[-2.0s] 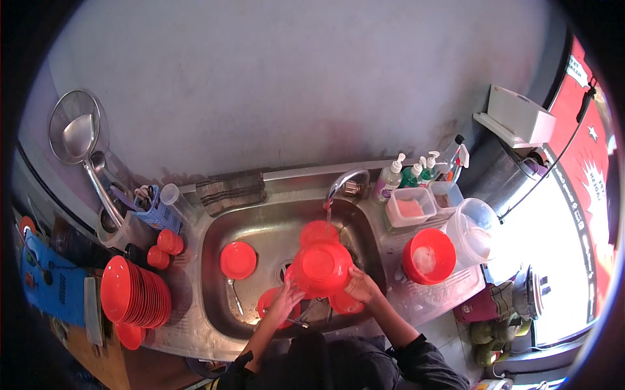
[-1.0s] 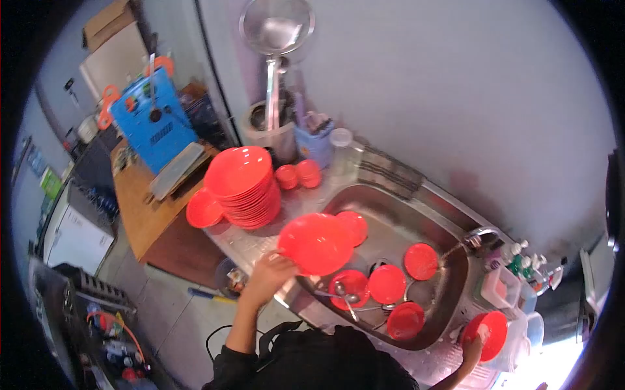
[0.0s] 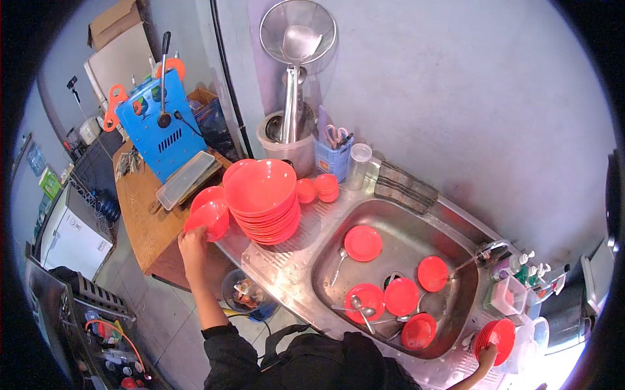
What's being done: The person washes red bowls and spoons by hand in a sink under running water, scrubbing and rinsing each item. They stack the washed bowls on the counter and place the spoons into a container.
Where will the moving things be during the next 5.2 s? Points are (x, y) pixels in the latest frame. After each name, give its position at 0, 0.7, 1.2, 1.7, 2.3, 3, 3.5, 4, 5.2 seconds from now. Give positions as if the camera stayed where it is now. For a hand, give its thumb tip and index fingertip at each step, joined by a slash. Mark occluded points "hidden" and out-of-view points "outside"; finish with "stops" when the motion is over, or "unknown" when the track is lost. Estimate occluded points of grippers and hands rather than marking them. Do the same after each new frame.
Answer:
red bowl: (207, 220) (209, 207) (216, 216) (223, 224) stops
red bowl: (498, 341) (497, 342) (497, 339) (504, 341) (460, 291) (457, 267) (460, 272) (463, 275) (457, 270)
left hand: (203, 236)/(204, 229) (214, 223)/(214, 216) (238, 237)/(229, 227) (242, 231)/(231, 222) (370, 269)/(376, 274) (373, 281)/(380, 284) (379, 282)/(386, 285) (381, 282)/(387, 284) (435, 282)/(445, 278)
right hand: (485, 348)/(487, 344) (483, 349)/(485, 348) (485, 343)/(485, 345) (491, 351)/(492, 347) (457, 305)/(459, 301) (465, 286)/(465, 279) (472, 277)/(466, 270) (477, 288)/(471, 277) (459, 285)/(458, 276)

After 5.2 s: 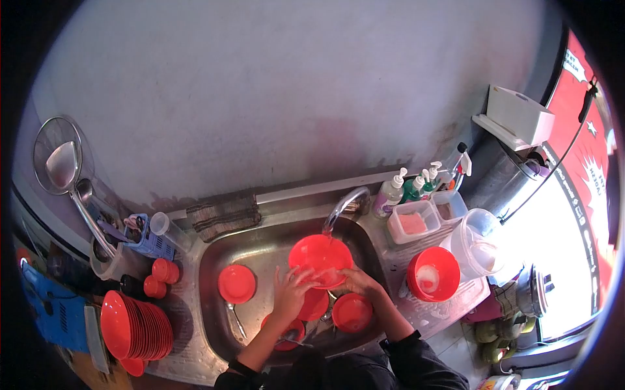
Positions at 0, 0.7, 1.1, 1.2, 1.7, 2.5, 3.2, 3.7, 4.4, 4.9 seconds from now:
red bowl: (320, 260) (323, 256) (325, 254) (328, 256) (338, 246) (314, 298) (324, 262) (327, 248) (341, 249) (318, 294)
left hand: (307, 289)/(314, 278) (288, 283)/(281, 272) (294, 285)/(290, 276) (293, 286)/(289, 277) (296, 290)/(298, 284) (282, 286)/(295, 279) (290, 285)/(295, 282) (285, 289)/(290, 283) (294, 290)/(303, 285) (306, 299)/(309, 290)
right hand: (338, 268)/(334, 255) (342, 262)/(343, 241) (343, 263)/(347, 240) (346, 264)/(349, 241) (351, 259)/(356, 237) (348, 303)/(326, 292) (331, 260)/(330, 248) (334, 260)/(328, 247) (364, 256)/(355, 249) (346, 292)/(339, 285)

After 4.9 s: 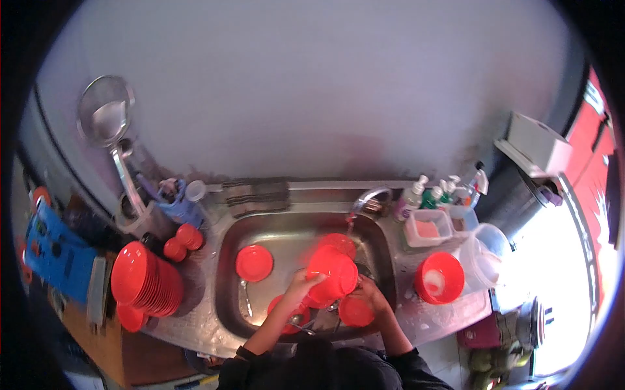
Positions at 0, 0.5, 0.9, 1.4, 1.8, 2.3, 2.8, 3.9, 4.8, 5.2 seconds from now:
red bowl: (332, 274) (167, 265) (87, 316) (121, 317) (127, 312) (133, 317) stops
red bowl: (440, 277) (440, 277) (442, 277) (444, 279) (440, 277) (444, 274) (378, 255) (354, 244) (348, 245) (357, 248)
left hand: (321, 277)/(324, 271) (194, 303)/(190, 301) (102, 323)/(96, 319) (133, 326)/(130, 320) (138, 322)/(133, 315) (131, 321)/(121, 316) (187, 296)/(190, 291) (219, 298)/(225, 296) (226, 300)/(232, 298) (235, 297)/(241, 298)
right hand: (357, 281)/(351, 275) (426, 287)/(437, 275) (427, 291)/(431, 286) (433, 297)/(434, 291) (428, 295)/(430, 290) (435, 293)/(435, 288) (383, 282)/(385, 277) (380, 242)/(364, 235) (364, 243)/(355, 241) (381, 243)/(368, 239)

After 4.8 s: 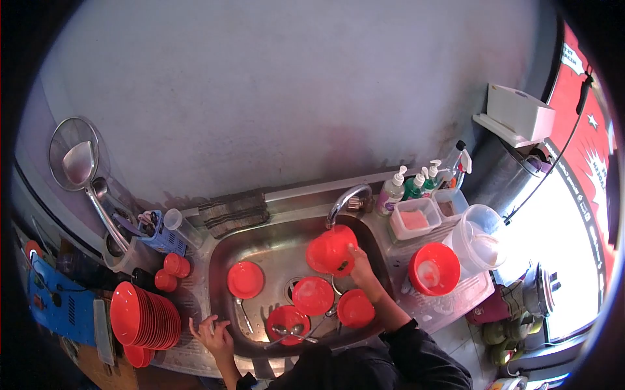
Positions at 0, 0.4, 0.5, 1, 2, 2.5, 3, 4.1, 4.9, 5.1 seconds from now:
red bowl: (333, 251) (343, 253) (342, 251) (326, 247) (320, 259) (333, 252) (331, 246) (336, 239) (327, 275) (322, 288)
left hand: (220, 327)/(225, 325) (228, 322)/(234, 323) (231, 322)/(237, 323) (229, 324)/(235, 325) (242, 328)/(246, 328) (250, 324)/(253, 325) (252, 322)/(256, 323) (252, 321)/(255, 322) (291, 308)/(284, 298) (293, 301)/(296, 298)
right hand: (349, 246)/(340, 245) (367, 244)/(353, 241) (363, 246)/(351, 242) (344, 272)/(335, 267) (343, 280)/(336, 276) (351, 273)/(344, 270) (349, 273)/(342, 268) (352, 271)/(343, 263) (348, 277)/(343, 267) (348, 286)/(339, 278)

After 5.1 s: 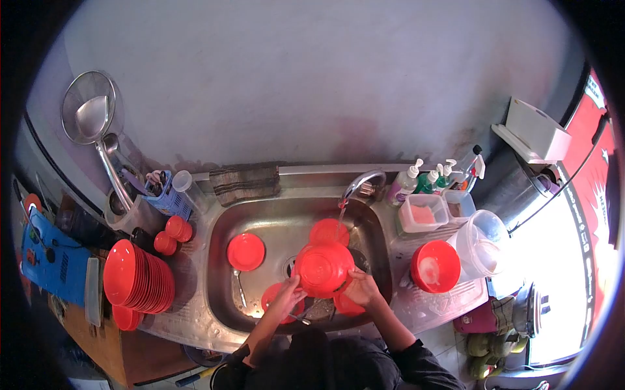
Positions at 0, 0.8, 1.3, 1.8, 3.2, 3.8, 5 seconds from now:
red bowl: (324, 268) (110, 282) (112, 316) (122, 312) (125, 317) stops
red bowl: (436, 266) (436, 266) (436, 267) (437, 266) (320, 249) (333, 236) (328, 224)
left hand: (294, 278)/(297, 276) (135, 323)/(130, 316) (119, 328)/(116, 323) (130, 323)/(126, 316) (310, 268)/(311, 259) (290, 249)/(296, 255) (302, 231)/(318, 230)
right hand: (351, 270)/(343, 260) (415, 274)/(423, 265) (414, 271)/(423, 269) (419, 273)/(424, 268) (346, 259)/(351, 245) (352, 239)/(349, 227) (329, 251)/(327, 226)

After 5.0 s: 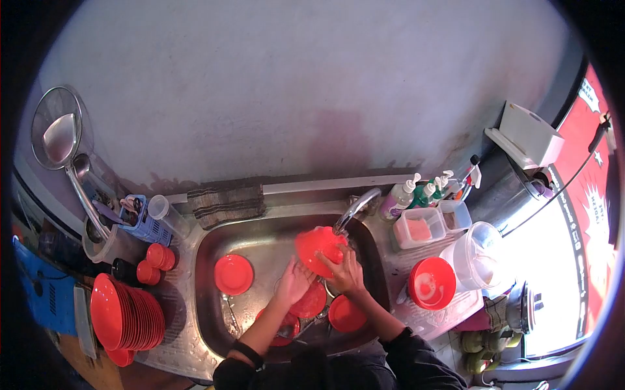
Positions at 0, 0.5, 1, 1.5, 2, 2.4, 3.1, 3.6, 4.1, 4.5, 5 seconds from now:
red bowl: (321, 251) (329, 249) (332, 245) (343, 249) (323, 246) (326, 245) (333, 255) (330, 254) (324, 261) (332, 280) (305, 298)
left hand: (293, 257)/(310, 254) (301, 250)/(313, 243) (302, 249)/(320, 249) (325, 257)/(318, 239) (300, 251)/(305, 244) (316, 272)/(324, 266) (296, 255)/(302, 252) (289, 259)/(298, 257) (302, 268)/(308, 267) (313, 290)/(308, 267) (289, 312)/(305, 301)
right hand: (324, 277)/(320, 253) (357, 247)/(347, 241) (359, 244)/(348, 242) (370, 247)/(349, 244) (352, 240)/(339, 238) (352, 245)/(338, 241) (356, 257)/(352, 243) (346, 263)/(348, 244) (343, 277)/(345, 250) (342, 294)/(340, 283) (384, 290)/(384, 280)

